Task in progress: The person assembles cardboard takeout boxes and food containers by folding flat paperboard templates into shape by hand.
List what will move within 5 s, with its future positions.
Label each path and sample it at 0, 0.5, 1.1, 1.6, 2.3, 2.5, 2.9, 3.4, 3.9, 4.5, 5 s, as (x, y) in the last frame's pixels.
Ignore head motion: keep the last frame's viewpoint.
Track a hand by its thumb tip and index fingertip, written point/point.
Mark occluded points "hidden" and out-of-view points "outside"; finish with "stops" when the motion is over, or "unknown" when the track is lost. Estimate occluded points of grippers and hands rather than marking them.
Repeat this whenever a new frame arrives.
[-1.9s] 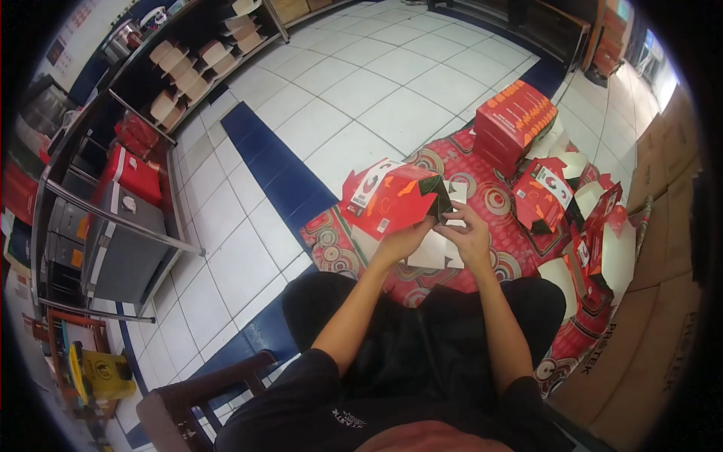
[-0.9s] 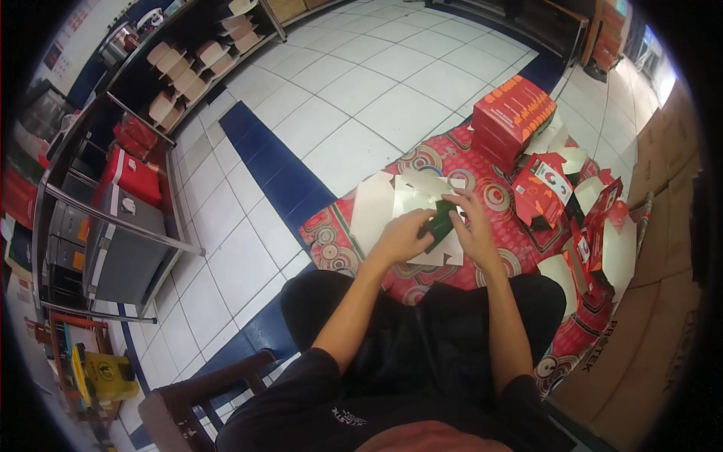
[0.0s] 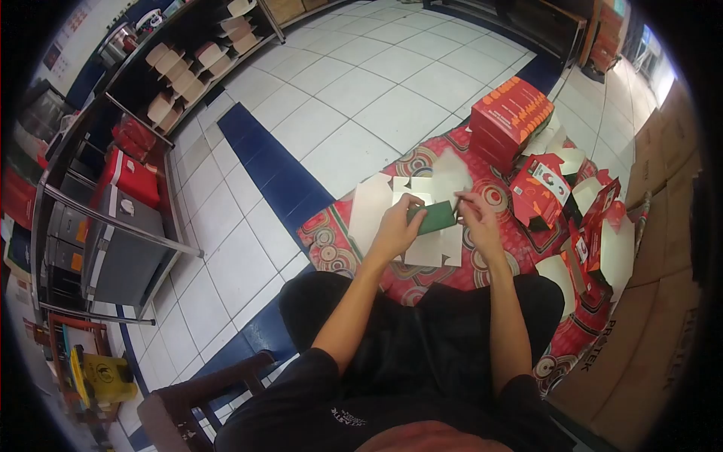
red and green paperboard takeout box: (441, 195) (428, 202) (423, 206) (630, 208) (595, 247) stops
red and green paperboard takeout box: (378, 212) (378, 212) (378, 212) (378, 212) (410, 222) (411, 214) (400, 209) (402, 213) (418, 218) (378, 189) (367, 213)
left hand: (423, 210)/(420, 204) (424, 211)/(424, 208) (420, 210)/(422, 205) (427, 264)/(434, 226) (423, 256)/(425, 241) (428, 229)/(423, 227) (417, 214)/(418, 209) (423, 226)/(428, 220) (426, 237)/(433, 231) (424, 203)/(418, 192) (425, 204)/(417, 191)
right hand: (459, 207)/(457, 196) (444, 219)/(448, 206) (431, 235)/(436, 207) (592, 218)/(568, 180) (542, 192)/(512, 178) (470, 207)/(468, 200) (461, 208)/(462, 201) (451, 213)/(452, 207) (442, 235)/(442, 223) (421, 226)/(436, 198) (436, 224)/(434, 214)

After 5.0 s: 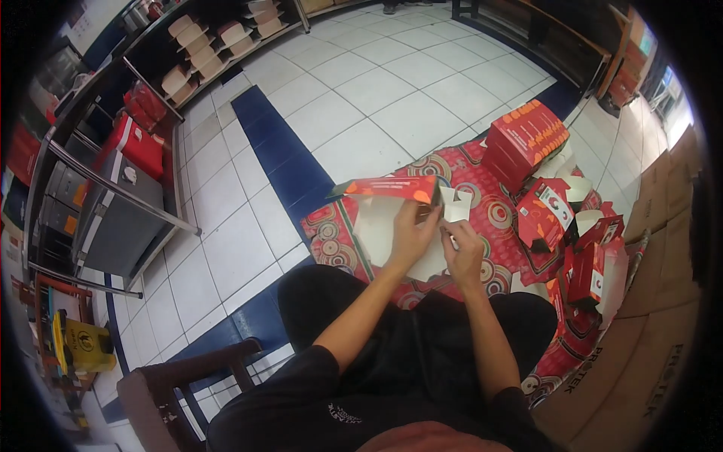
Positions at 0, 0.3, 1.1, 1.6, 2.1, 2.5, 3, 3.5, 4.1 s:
red and green paperboard takeout box: (395, 212) (406, 218) (442, 189) (410, 209) (399, 220) (400, 214) (400, 216) (419, 197) (449, 207)
left hand: (439, 212)/(433, 198) (443, 216)/(438, 202) (444, 249)/(454, 243) (432, 205)/(414, 183) (441, 225)/(437, 210) (437, 216)/(433, 211) (438, 217)/(436, 212) (432, 229)/(438, 217) (431, 228)/(437, 223)
right hand: (447, 233)/(446, 223) (450, 232)/(451, 224) (471, 216)/(493, 191) (445, 235)/(451, 215) (457, 221)/(460, 213) (450, 232)/(447, 218) (455, 227)/(454, 219) (459, 221)/(458, 206) (468, 221)/(464, 215)

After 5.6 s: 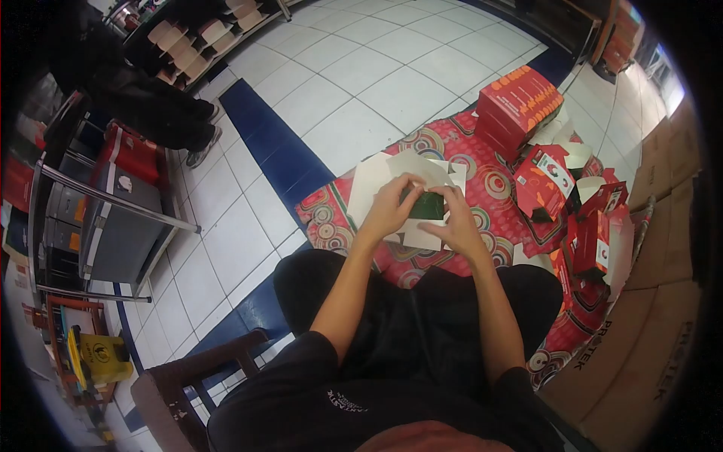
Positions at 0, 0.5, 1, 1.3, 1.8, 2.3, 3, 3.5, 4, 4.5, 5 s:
red and green paperboard takeout box: (423, 190) (599, 201) (520, 235) stops
red and green paperboard takeout box: (373, 192) (373, 192) (417, 202) (419, 202) (401, 186) (397, 188) (390, 191) (384, 175) (378, 188) (383, 187) (386, 190)
left hand: (421, 192)/(421, 183) (425, 242)/(432, 194) (418, 251)/(430, 215) (421, 229)/(419, 222) (404, 194)/(405, 191) (416, 204)/(423, 197) (418, 215)/(424, 207) (425, 186)/(420, 169) (416, 182)/(410, 170) (436, 192)/(429, 173) (419, 183)/(416, 174)
right hand: (425, 218)/(432, 190) (591, 214)/(579, 178) (557, 193)/(536, 173) (491, 185)/(481, 179) (457, 194)/(459, 189) (447, 192)/(452, 186) (434, 217)/(437, 212) (428, 201)/(436, 180) (431, 207)/(430, 200) (431, 205)/(436, 192) (427, 216)/(441, 188)

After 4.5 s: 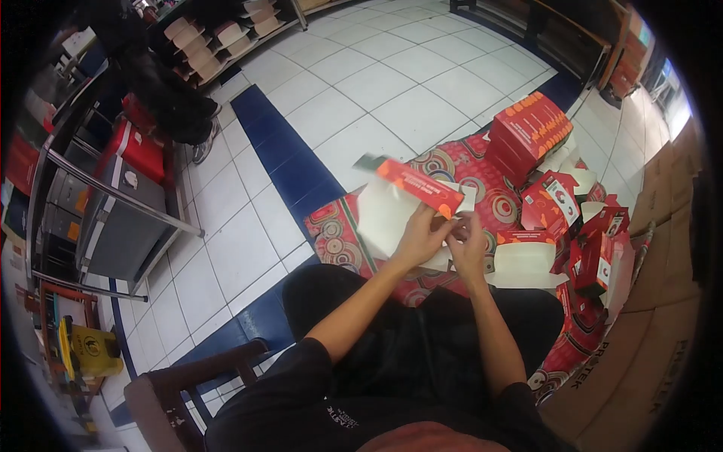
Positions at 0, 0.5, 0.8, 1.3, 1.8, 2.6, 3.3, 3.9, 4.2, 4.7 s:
red and green paperboard takeout box: (407, 209) (404, 211) (439, 188) (419, 207) (389, 215) (438, 216) (452, 205) (445, 210) (443, 209) (454, 205)
left hand: (453, 216)/(447, 197) (435, 206)/(431, 197) (435, 229)/(441, 214) (432, 197)/(420, 179) (434, 208)/(421, 192) (449, 237)/(454, 207) (433, 226)/(443, 219) (436, 231)/(435, 222) (433, 224)/(431, 219) (433, 221)/(433, 220)
right hand: (445, 228)/(450, 215) (440, 238)/(454, 211) (451, 227)/(473, 196) (459, 220)/(465, 202) (450, 230)/(447, 221) (470, 215)/(467, 206) (475, 221)/(470, 208) (453, 232)/(452, 215) (452, 233)/(452, 217) (460, 223)/(466, 211)

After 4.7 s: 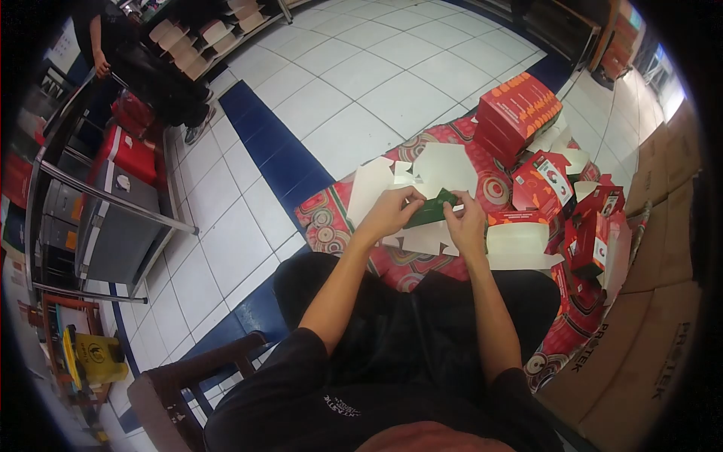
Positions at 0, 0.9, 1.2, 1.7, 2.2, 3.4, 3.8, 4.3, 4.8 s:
red and green paperboard takeout box: (441, 186) (445, 167) (592, 199) (582, 301) stops
red and green paperboard takeout box: (373, 192) (373, 192) (373, 192) (413, 207) (412, 206) (400, 199) (396, 211) (399, 194) (397, 195)
left hand: (420, 203)/(420, 203) (390, 167)/(382, 147) (421, 225)/(421, 194) (414, 257)/(428, 221) (416, 239)/(415, 223) (422, 214)/(433, 206) (433, 224)/(438, 211) (428, 189)/(420, 171) (428, 185)/(421, 174)
right hand: (448, 204)/(453, 193) (450, 196)/(470, 173) (585, 207)/(574, 177) (556, 194)/(537, 177) (544, 188)/(525, 174) (448, 215)/(450, 206) (439, 220)/(437, 207) (442, 204)/(450, 191) (450, 205)/(450, 195)

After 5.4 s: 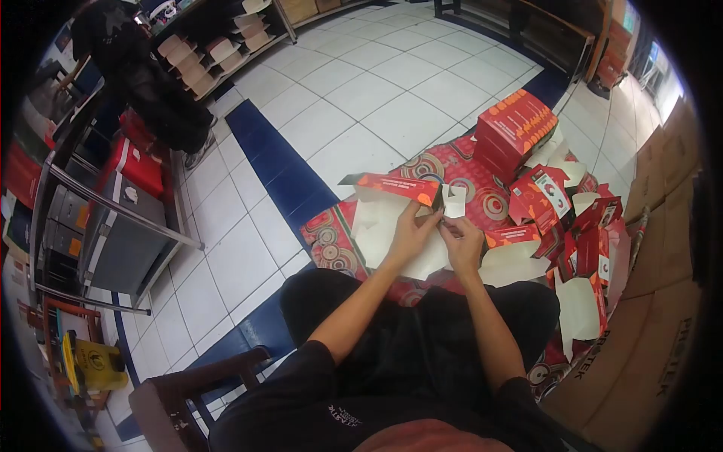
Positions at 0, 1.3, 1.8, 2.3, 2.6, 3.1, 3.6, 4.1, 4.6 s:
red and green paperboard takeout box: (398, 215) (385, 201) (391, 207) (412, 202) (433, 204) (439, 199) (425, 208) stops
left hand: (438, 214)/(434, 195) (423, 202)/(416, 188) (423, 207)/(410, 185) (431, 215)/(423, 198) (435, 240)/(442, 209) (423, 221)/(424, 211) (426, 224)/(422, 215) stops
right hand: (441, 226)/(444, 214) (452, 213)/(458, 199) (440, 224)/(438, 216) (442, 220)/(438, 212) (456, 212)/(452, 200) (464, 208)/(460, 201) (441, 230)/(444, 212) (440, 225)/(444, 212) (440, 223)/(438, 214)

